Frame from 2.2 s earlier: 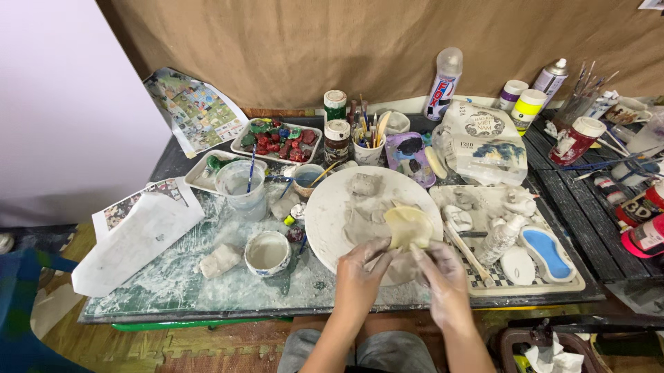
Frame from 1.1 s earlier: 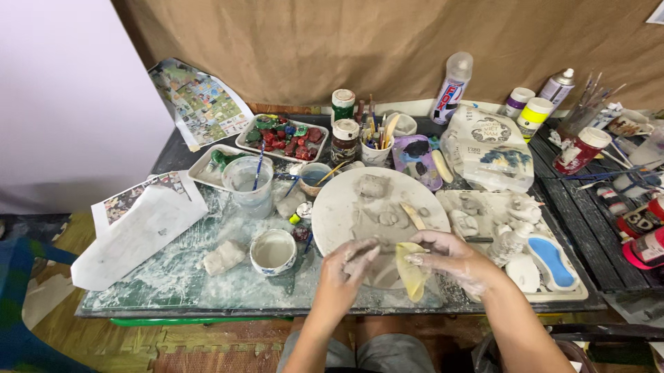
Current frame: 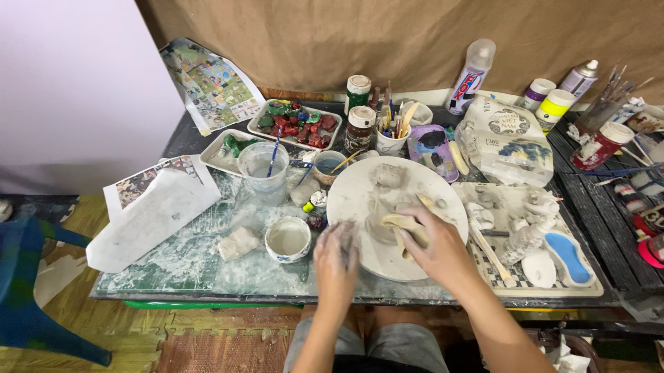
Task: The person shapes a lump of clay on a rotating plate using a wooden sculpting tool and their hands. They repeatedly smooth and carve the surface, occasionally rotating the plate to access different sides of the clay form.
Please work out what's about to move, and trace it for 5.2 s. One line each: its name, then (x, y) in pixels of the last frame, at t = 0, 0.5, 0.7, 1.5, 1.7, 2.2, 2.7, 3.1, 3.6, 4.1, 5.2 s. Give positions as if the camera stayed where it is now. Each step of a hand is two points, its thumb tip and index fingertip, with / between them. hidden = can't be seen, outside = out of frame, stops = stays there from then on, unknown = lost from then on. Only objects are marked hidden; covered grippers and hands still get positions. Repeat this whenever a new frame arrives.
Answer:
thin yellow sponge cloth: (407, 226) (387, 234) (393, 226) (390, 229) (380, 230) (384, 236) (391, 242) (382, 234) (388, 242) (378, 213) (383, 226)
left hand: (353, 243)/(346, 225) (368, 255)/(358, 232) (367, 254)/(356, 232) (367, 256)/(351, 234) (368, 256)/(352, 234) (366, 256)/(353, 235) (366, 256)/(352, 234) (371, 260)/(350, 227) stops
right hand: (401, 236)/(401, 211) (397, 245)/(391, 231) (398, 238)/(392, 222) (402, 237)/(399, 223) (393, 238)/(383, 212) (399, 241)/(389, 221) (406, 247)/(400, 232) (397, 242)/(389, 223) (399, 249)/(392, 236) (393, 222)/(390, 209) (398, 238)/(388, 217)

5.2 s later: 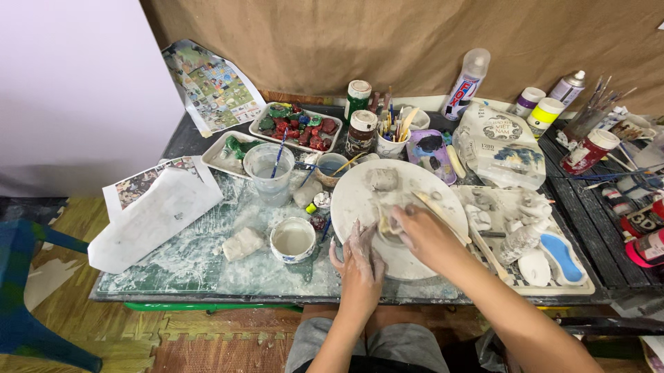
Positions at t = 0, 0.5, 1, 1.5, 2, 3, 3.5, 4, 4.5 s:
thin yellow sponge cloth: (387, 224) (393, 237) (382, 217) (471, 223) (505, 241) (423, 220) (435, 223) (432, 230) (432, 228)
left hand: (377, 255)/(360, 224) (377, 256)/(360, 224) (376, 256)/(358, 224) (370, 250)/(352, 217) (364, 241)/(352, 212) (360, 243)/(340, 213) stops
right hand: (401, 235)/(392, 214) (406, 244)/(397, 233) (399, 228)/(388, 207) (471, 233)/(478, 222) (507, 243)/(517, 230) (434, 226)/(432, 214) (448, 230)/(444, 218) (448, 240)/(440, 226) (448, 235)/(438, 222)

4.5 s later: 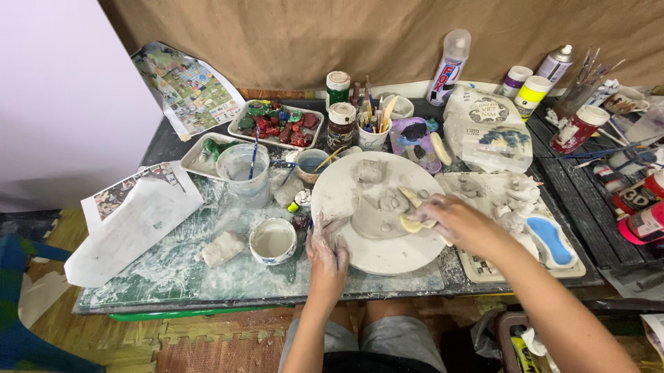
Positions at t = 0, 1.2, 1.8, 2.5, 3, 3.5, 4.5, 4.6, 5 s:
thin yellow sponge cloth: (413, 223) (410, 214) (403, 210) (405, 199) (404, 202) (406, 205) (405, 206) (409, 213) (431, 178)
left hand: (343, 245)/(319, 216) (342, 243)/(317, 214) (342, 244)/(317, 216) (341, 242)/(317, 215) (340, 244)/(317, 213) (339, 244)/(316, 212) (336, 241)/(314, 212) (335, 240)/(313, 211) (322, 225)/(314, 203)
right hand: (429, 229)/(419, 216) (427, 221)/(421, 208) (425, 212)/(403, 202) (417, 207)/(413, 194) (421, 209)/(414, 197) (419, 217)/(411, 205) (421, 216)/(415, 202) (425, 226)/(416, 209) (429, 182)/(429, 165)

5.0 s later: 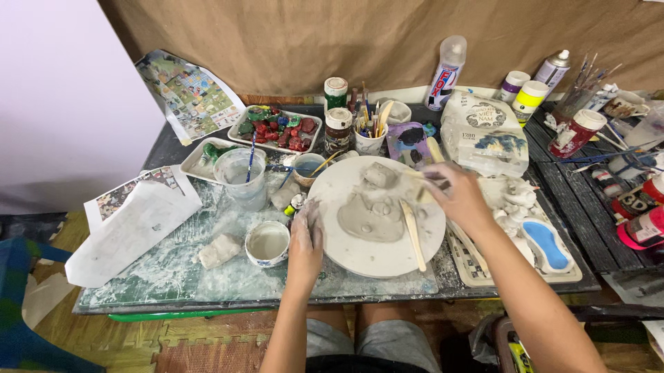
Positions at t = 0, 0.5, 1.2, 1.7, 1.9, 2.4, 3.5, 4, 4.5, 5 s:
wooden sculpting knife: (413, 234) (413, 234) (423, 230) (439, 216) (443, 207) (455, 206) (435, 216) (443, 207) (439, 218) (436, 203)
left hand: (319, 226)/(311, 204) (332, 240)/(314, 217) (330, 236)/(313, 214) (332, 239)/(315, 217) (334, 242)/(315, 219) (359, 255)/(334, 233) (342, 245)/(320, 222) (327, 235)/(309, 215) (340, 246)/(322, 226) (342, 249)/(324, 229)
right hand: (425, 184)/(425, 167) (447, 221)/(451, 207) (411, 264)/(431, 264) (422, 238)/(425, 215) (439, 218)/(439, 207) (471, 218)/(465, 208) (450, 227)/(440, 219) (446, 219)/(443, 210) (434, 232)/(435, 220) (434, 210)/(434, 200)

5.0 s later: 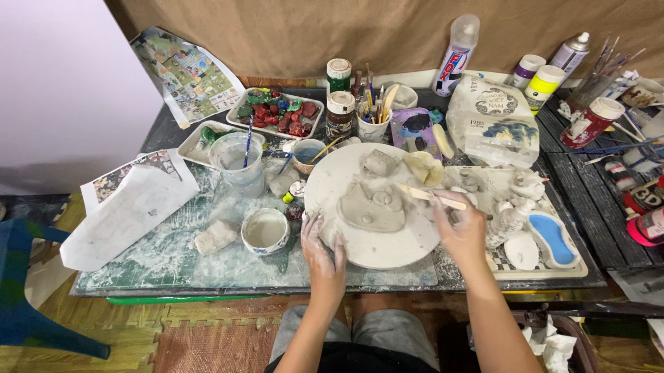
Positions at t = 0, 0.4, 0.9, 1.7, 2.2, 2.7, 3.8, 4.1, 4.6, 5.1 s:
wooden sculpting knife: (432, 198) (442, 204) (436, 228) (434, 242) (463, 263) (467, 258) (453, 235) (402, 255) (393, 247) (401, 242)
flat sculpted clay slab: (372, 207) (374, 206) (376, 205) (379, 205) (380, 207) (375, 209) (379, 206) (381, 206) stops
left hand: (339, 241)/(321, 219) (351, 243)/(325, 222) (353, 244)/(328, 220) (352, 244)/(326, 224) (350, 243)/(331, 222) (337, 224)/(326, 193) (346, 239)/(330, 205) (346, 243)/(330, 207) (351, 245)/(332, 211) (367, 256)/(347, 222)
right hand: (436, 203)/(436, 191) (447, 209)/(447, 199) (439, 236)/(441, 225) (433, 243)/(437, 243) (465, 265)/(467, 259) (470, 263)/(473, 250) (451, 243)/(453, 230) (401, 263)/(400, 252) (402, 259)/(396, 248) (417, 253)/(410, 242)

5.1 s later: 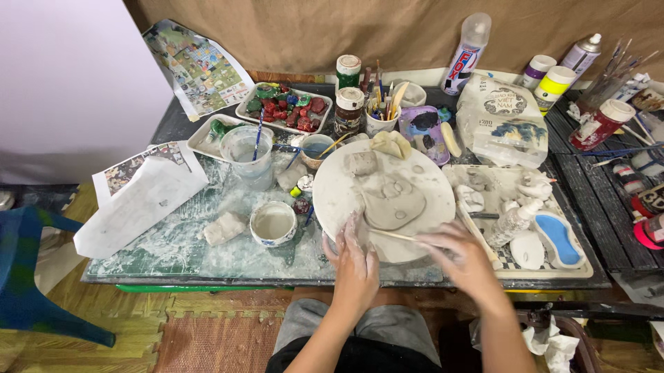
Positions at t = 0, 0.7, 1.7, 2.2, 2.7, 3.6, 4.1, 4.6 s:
wooden sculpting knife: (407, 238) (394, 245) (414, 234) (448, 226) (429, 236) (408, 260) (393, 248) (396, 246)
left hand: (372, 251)/(353, 217) (382, 255)/(359, 232) (372, 256)/(351, 226) (354, 244)/(346, 210) (357, 246)/(353, 211) (352, 244)/(341, 221) stops
right hand: (422, 249)/(415, 238) (397, 258)/(398, 244) (441, 242)/(433, 230) (460, 231)/(454, 221) (447, 245)/(441, 233) (420, 277)/(418, 263) (402, 265)/(400, 255) (405, 265)/(403, 259)

